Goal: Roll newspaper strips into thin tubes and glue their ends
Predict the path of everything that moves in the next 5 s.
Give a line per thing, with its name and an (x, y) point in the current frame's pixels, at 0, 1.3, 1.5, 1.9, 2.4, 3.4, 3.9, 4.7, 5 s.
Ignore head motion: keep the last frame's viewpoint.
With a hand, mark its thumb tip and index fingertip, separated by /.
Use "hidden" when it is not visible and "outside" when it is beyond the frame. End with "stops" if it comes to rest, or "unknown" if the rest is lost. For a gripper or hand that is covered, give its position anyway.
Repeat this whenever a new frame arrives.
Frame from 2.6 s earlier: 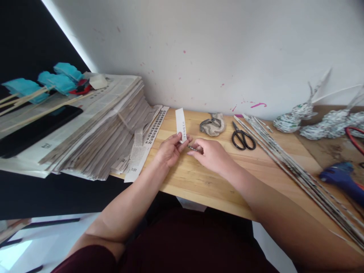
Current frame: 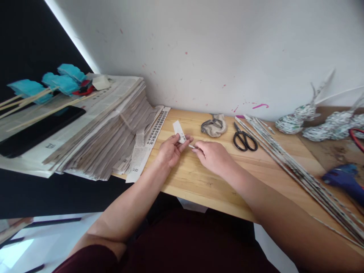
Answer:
rolled newspaper strip: (184, 141) (190, 143) (190, 143) (192, 141) (195, 142) (192, 143) (192, 144) (195, 142) (194, 139)
left hand: (179, 135)/(183, 133) (187, 134)/(188, 136) (186, 133)/(186, 136) (195, 143)/(192, 142) (196, 145)/(195, 143) (194, 146)/(195, 143) (191, 146)/(193, 142) (195, 146)/(194, 141) (195, 144)/(194, 141)
right hand: (194, 150)/(196, 152) (194, 149)/(192, 149) (195, 148)/(192, 147) (195, 146)/(193, 146) (196, 145)/(197, 145) (197, 147)/(191, 143) (198, 148)/(190, 144) (197, 144)/(195, 142) (197, 142)/(196, 141)

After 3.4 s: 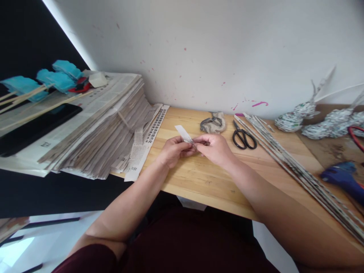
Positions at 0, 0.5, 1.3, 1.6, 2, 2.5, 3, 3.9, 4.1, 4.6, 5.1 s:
left hand: (193, 144)/(194, 142) (190, 144)/(192, 140) (193, 144)/(193, 139) (194, 142)/(193, 139) (193, 141)/(189, 141) (190, 136)/(185, 138) (193, 137)/(189, 138) (192, 135)/(188, 138) (191, 134)/(189, 137) (190, 135)/(186, 139) (193, 137)/(190, 140)
right hand: (196, 145)/(190, 141) (196, 146)/(189, 142) (196, 142)/(194, 140) (195, 140)/(195, 139) (195, 142)/(194, 141) (195, 142)/(194, 140) (195, 141)/(198, 143) (194, 141)/(195, 144) (195, 141)/(196, 144) (193, 143)/(194, 141) (191, 143)/(194, 144)

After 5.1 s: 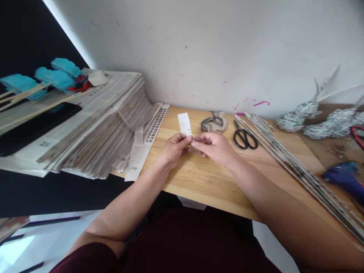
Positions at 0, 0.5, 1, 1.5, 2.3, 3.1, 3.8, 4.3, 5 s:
left hand: (194, 137)/(191, 139) (194, 137)/(190, 139) (193, 138)/(190, 140) (188, 135)/(185, 138) (186, 134)/(186, 135) (186, 132)/(184, 135) (185, 131)/(182, 133) (184, 130)/(181, 132) (182, 130)/(181, 132)
right hand: (192, 143)/(195, 144) (192, 145)/(197, 145) (193, 143)/(196, 145) (194, 144)/(193, 142) (196, 143)/(191, 141) (193, 146)/(192, 142) (195, 144)/(197, 150) (196, 143)/(197, 150) (196, 145)/(196, 153)

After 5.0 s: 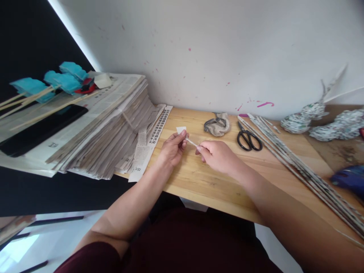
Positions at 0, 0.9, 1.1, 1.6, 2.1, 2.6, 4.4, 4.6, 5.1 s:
rolled newspaper strip: (191, 143) (193, 142) (193, 142) (194, 140) (194, 142) (196, 143) (261, 198) stops
blue hot glue gun: (350, 180) (350, 180) (350, 180) (350, 180) (350, 180) (350, 180) hidden (354, 174) (312, 163)
left hand: (185, 132)/(184, 133) (184, 131)/(184, 133) (183, 131)/(184, 133) (184, 132)/(185, 132) (187, 132)/(186, 131) (189, 135)/(188, 131) (248, 150)/(245, 143) (251, 151)/(247, 144) (255, 154)/(249, 144)
right hand: (199, 146)/(199, 155) (196, 149)/(198, 146) (198, 145)/(200, 153) (200, 144)/(202, 151) (196, 147)/(199, 155) (198, 145)/(196, 154) unknown

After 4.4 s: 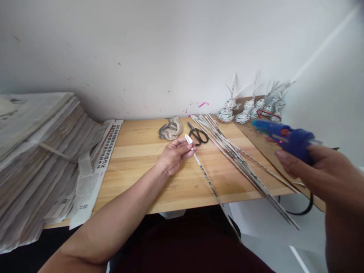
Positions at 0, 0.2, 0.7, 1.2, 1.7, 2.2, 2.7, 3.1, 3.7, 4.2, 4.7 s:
rolled newspaper strip: (209, 182) (209, 183) (208, 183) (208, 182) (208, 182) (208, 183) (208, 184) (209, 186) (210, 189) (202, 179) (197, 167)
blue hot glue gun: hidden (242, 145) (223, 145) (221, 144) (222, 145) (220, 146) (263, 146) (274, 148) (263, 150) stops
left hand: (192, 146)/(190, 140) (194, 146)/(191, 140) (196, 147)/(193, 140) (196, 147)/(192, 139) (196, 147)/(192, 139) (196, 147)/(192, 139) (194, 146)/(191, 138) (193, 146)/(191, 138) (196, 149)/(193, 141) (178, 133)/(176, 127) (172, 130)/(170, 128)

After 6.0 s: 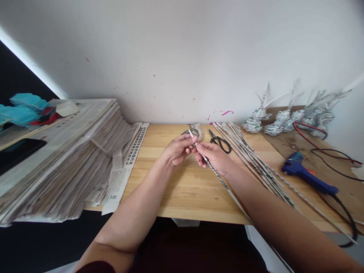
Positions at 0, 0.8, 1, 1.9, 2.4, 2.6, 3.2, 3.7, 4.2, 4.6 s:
rolled newspaper strip: (222, 180) (221, 185) (223, 185) (221, 187) (219, 186) (220, 186) (220, 186) (218, 184) (239, 197) (275, 173)
left hand: (200, 138)/(196, 141) (197, 135)/(198, 137) (196, 135)/(197, 138) (195, 133)/(194, 139) (191, 131)/(191, 133) (188, 129)/(190, 130) (191, 131)/(190, 135) (185, 127)/(186, 130) (177, 128)/(181, 128) (185, 135)/(190, 133)
right hand: (197, 145)/(195, 153) (197, 145)/(196, 154) (196, 146)/(195, 155) (197, 145)/(197, 156) (197, 146)/(198, 157) (197, 146)/(198, 156) (197, 145)/(196, 157) (195, 146)/(192, 159) (215, 174)/(218, 181) (240, 153)/(249, 157)

